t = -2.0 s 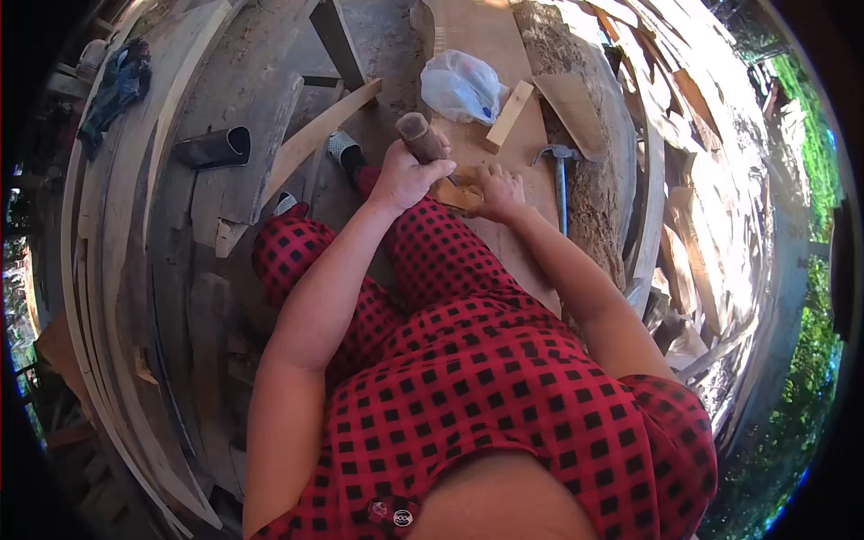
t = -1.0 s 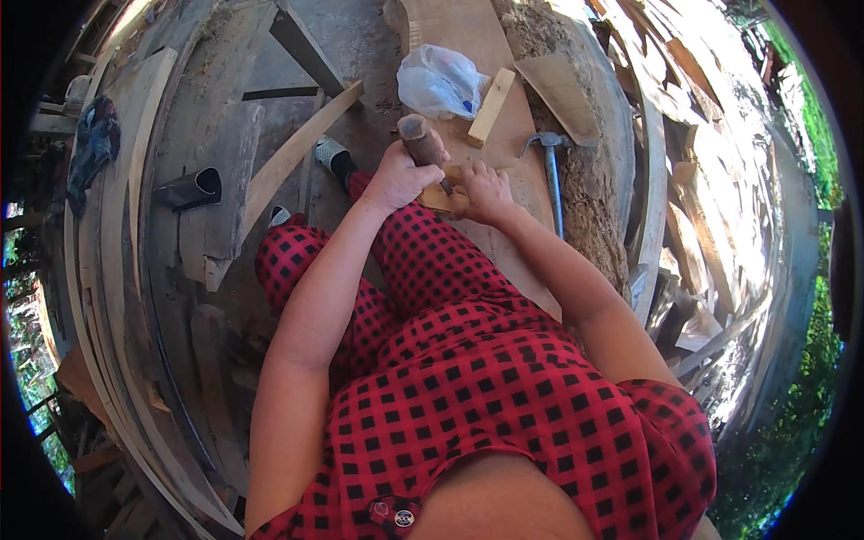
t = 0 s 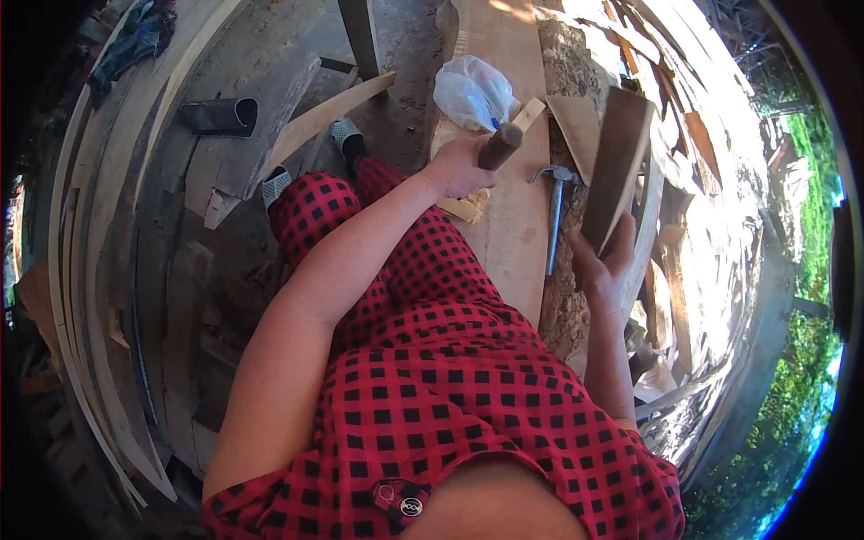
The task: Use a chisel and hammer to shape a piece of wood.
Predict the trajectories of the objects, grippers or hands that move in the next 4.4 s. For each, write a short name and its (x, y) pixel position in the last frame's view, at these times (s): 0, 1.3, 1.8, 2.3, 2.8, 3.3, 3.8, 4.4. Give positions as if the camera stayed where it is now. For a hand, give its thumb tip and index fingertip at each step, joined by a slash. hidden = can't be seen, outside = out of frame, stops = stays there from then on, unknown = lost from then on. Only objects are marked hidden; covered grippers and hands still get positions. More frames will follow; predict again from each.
wood-handled chisel: (494, 153) (512, 171) (513, 171) (510, 178) (513, 177) (511, 181) (502, 182) (486, 187)
tapered wooden mallet: (614, 173) (547, 176) (606, 166) (557, 185) (581, 175) (563, 186) (639, 183) (714, 255)
left hand: (493, 179)/(491, 164) (509, 193)/(514, 170) (504, 196)/(512, 173) (503, 200)/(516, 174) (498, 200)/(514, 173) (501, 204)/(518, 176) (496, 201)/(507, 179) (486, 206)/(493, 192)
right hand: (574, 234)/(596, 210) (571, 255)/(597, 225) (594, 245)/(626, 218) (572, 260)/(600, 230) (589, 252)/(623, 223) (573, 263)/(605, 230) (568, 263)/(603, 231) (558, 271)/(587, 243)

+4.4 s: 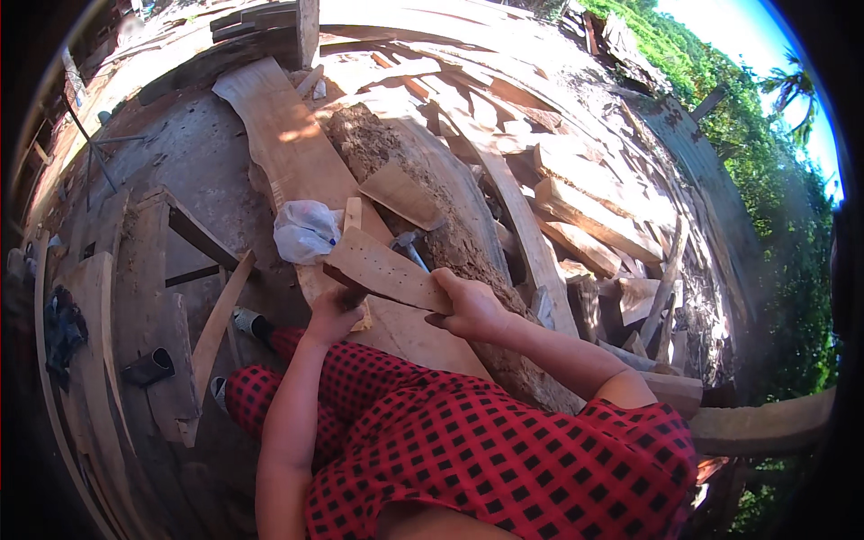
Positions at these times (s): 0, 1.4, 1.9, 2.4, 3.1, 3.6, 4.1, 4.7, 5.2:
wood-handled chisel: (351, 298) (308, 282) (284, 292) (235, 304) (291, 284) (314, 282) (322, 276) (346, 270) (357, 273)
tapered wooden mallet: (385, 273) (403, 288) (402, 309) (380, 338) (380, 338) (385, 307) (385, 306) (332, 257) (326, 275)
small notched wood block: (360, 319) (360, 319) (360, 319) (360, 319) (343, 315) (350, 321) stops
left hand: (361, 312)/(359, 297) (326, 287)/(316, 279) (305, 287)/(295, 286) (252, 294)/(246, 295) (311, 283)/(301, 281) (328, 291)/(322, 281) (336, 292)/(330, 278) (358, 289)/(350, 272) (365, 293)/(359, 267)
right hand: (433, 318)/(437, 282) (409, 330)/(422, 314) (426, 350)/(435, 319) (386, 318)/(381, 281) (367, 329)/(349, 285) (434, 356)/(427, 310) (433, 354)/(428, 307) (436, 293)/(433, 258) (431, 294)/(437, 268)

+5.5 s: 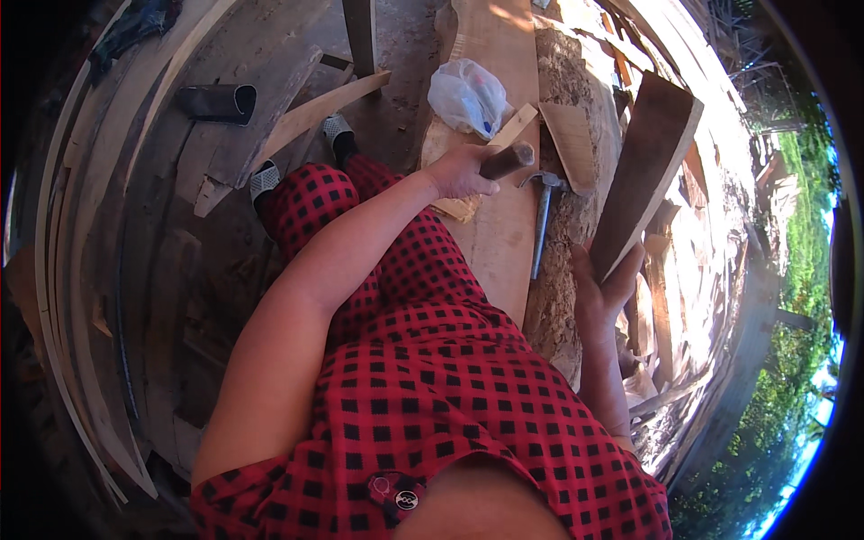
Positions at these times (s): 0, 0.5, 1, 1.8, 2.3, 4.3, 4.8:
wood-handled chisel: (498, 165) (499, 170) (504, 175) (510, 179) (504, 181) (500, 183) (412, 131)
tapered wooden mallet: (645, 173) (552, 180) (584, 177) (641, 205) (551, 199) (545, 214) (507, 251)
left hand: (493, 192)/(504, 164) (498, 199)/(506, 170) (499, 198)/(506, 172) (502, 204)/(507, 180) (502, 204)/(508, 178) (500, 207)/(509, 180) (446, 140)/(433, 136)
right hand: (576, 252)/(606, 233) (551, 263)/(573, 239) (576, 260)/(605, 234) (578, 272)/(603, 254) (564, 273)/(585, 252) (555, 280)/(573, 265) (507, 288)/(515, 289)

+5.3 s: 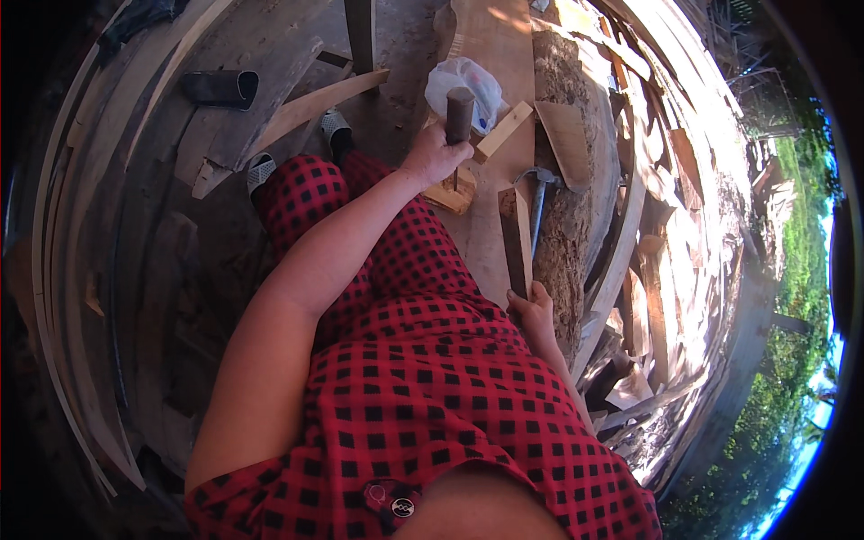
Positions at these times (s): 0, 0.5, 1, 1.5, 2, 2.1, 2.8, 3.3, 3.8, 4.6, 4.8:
wood-handled chisel: (458, 127) (473, 134) (489, 148) (497, 153) (500, 163) (496, 162) (497, 163) (501, 166) (495, 169) (493, 170) (477, 149)
tapered wooden mallet: (516, 238) (523, 231) (555, 167) (632, 144) (585, 170) (558, 175) (558, 181) (601, 166) (547, 182) (544, 180) (548, 188)
left hand: (466, 147)/(462, 137) (477, 161)/(477, 146) (487, 172)/(485, 160) (488, 179)/(490, 161) (490, 184)/(496, 165) (490, 185)/(497, 164) (487, 190)/(500, 167) (484, 190)/(498, 167) (485, 188)/(493, 169) (483, 190)/(495, 170) (472, 180)/(478, 164)
right hand: (510, 292)/(519, 293) (520, 285)/(529, 285) (569, 249)/(589, 229) (587, 237)/(609, 220) (569, 248)/(591, 233) (566, 253)/(586, 233) (565, 255)/(584, 238) (573, 251)/(595, 232) (560, 259)/(577, 237) (550, 259)/(567, 239) (535, 260)/(546, 253)

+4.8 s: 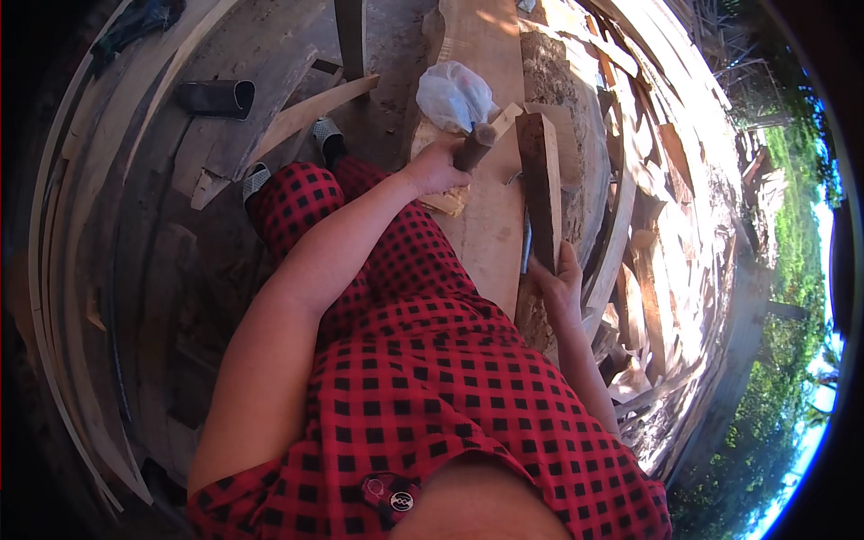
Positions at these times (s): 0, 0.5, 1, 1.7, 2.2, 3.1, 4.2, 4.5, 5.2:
wood-handled chisel: (470, 153) (420, 125) (448, 145) (476, 161) (482, 169) (466, 154) (472, 152) (470, 162) (478, 175)
tapered wooden mallet: (541, 189) (489, 218) (489, 218) (525, 179) (572, 166) (595, 183) (557, 192) (525, 182) (539, 184)
left hand: (466, 183)/(472, 167) (440, 149)/(435, 139) (455, 171)/(456, 161) (474, 185)/(476, 175) (473, 192)/(481, 171) (460, 181)/(466, 167) (463, 182)/(473, 170) (467, 192)/(476, 181) (469, 198)/(476, 190)
right hand: (531, 260)/(541, 253) (493, 270)/(509, 268) (490, 272)/(508, 270) (540, 254)/(557, 248) (564, 259)/(580, 244) (562, 263)/(578, 247) (550, 274)/(565, 253) (558, 267)/(577, 240) (557, 268)/(578, 244)

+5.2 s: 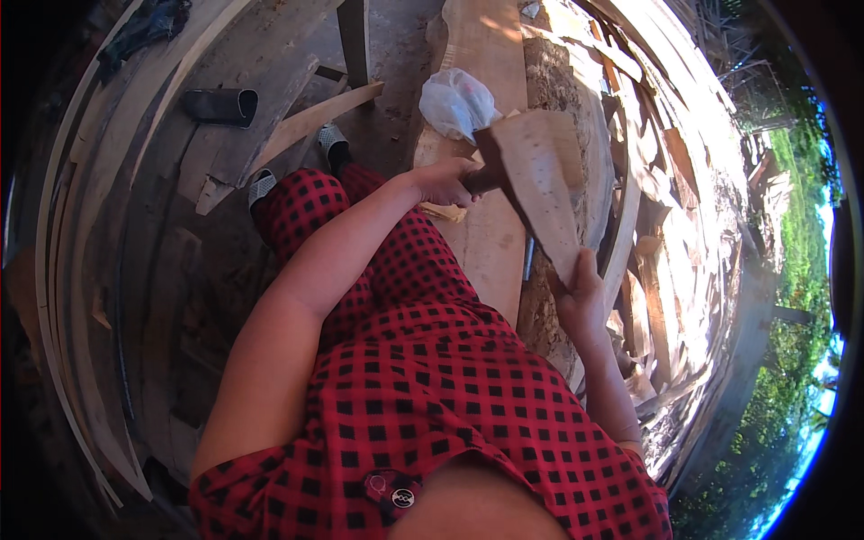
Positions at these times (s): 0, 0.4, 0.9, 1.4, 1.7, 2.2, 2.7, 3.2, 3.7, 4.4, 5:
wood-handled chisel: (477, 181) (462, 187) (465, 168) (455, 140) (442, 121) (456, 128) (465, 123) (468, 130) (471, 132) (472, 151) (481, 161)
tapered wooden mallet: (536, 189) (509, 199) (521, 178) (548, 187) (543, 185) (560, 159) (538, 63) (512, 114) (524, 110) (512, 154) (541, 172)
small notched wood block: (444, 211) (444, 211) (444, 211) (450, 177) (447, 169) (443, 171) (443, 171) (443, 171) (443, 171) (443, 171) hidden
left hand: (468, 204)/(475, 195) (460, 201)/(475, 196) (455, 196)/(469, 186) (461, 170)/(464, 156) (454, 149)/(457, 134) (460, 156)/(462, 145) (466, 152)/(468, 143) (466, 153)/(471, 140) (465, 157)/(470, 145) (469, 168)/(475, 153) (471, 177)/(479, 162)
right hand: (555, 273)/(576, 249) (551, 275)/(568, 250) (552, 265)/(565, 243) (549, 272)/(564, 253) (549, 268)/(566, 246) (556, 245)/(571, 225) (542, 170)/(565, 148) (542, 187)/(560, 175) (545, 193)/(562, 176) (539, 231)/(551, 218) (540, 246)/(555, 241)

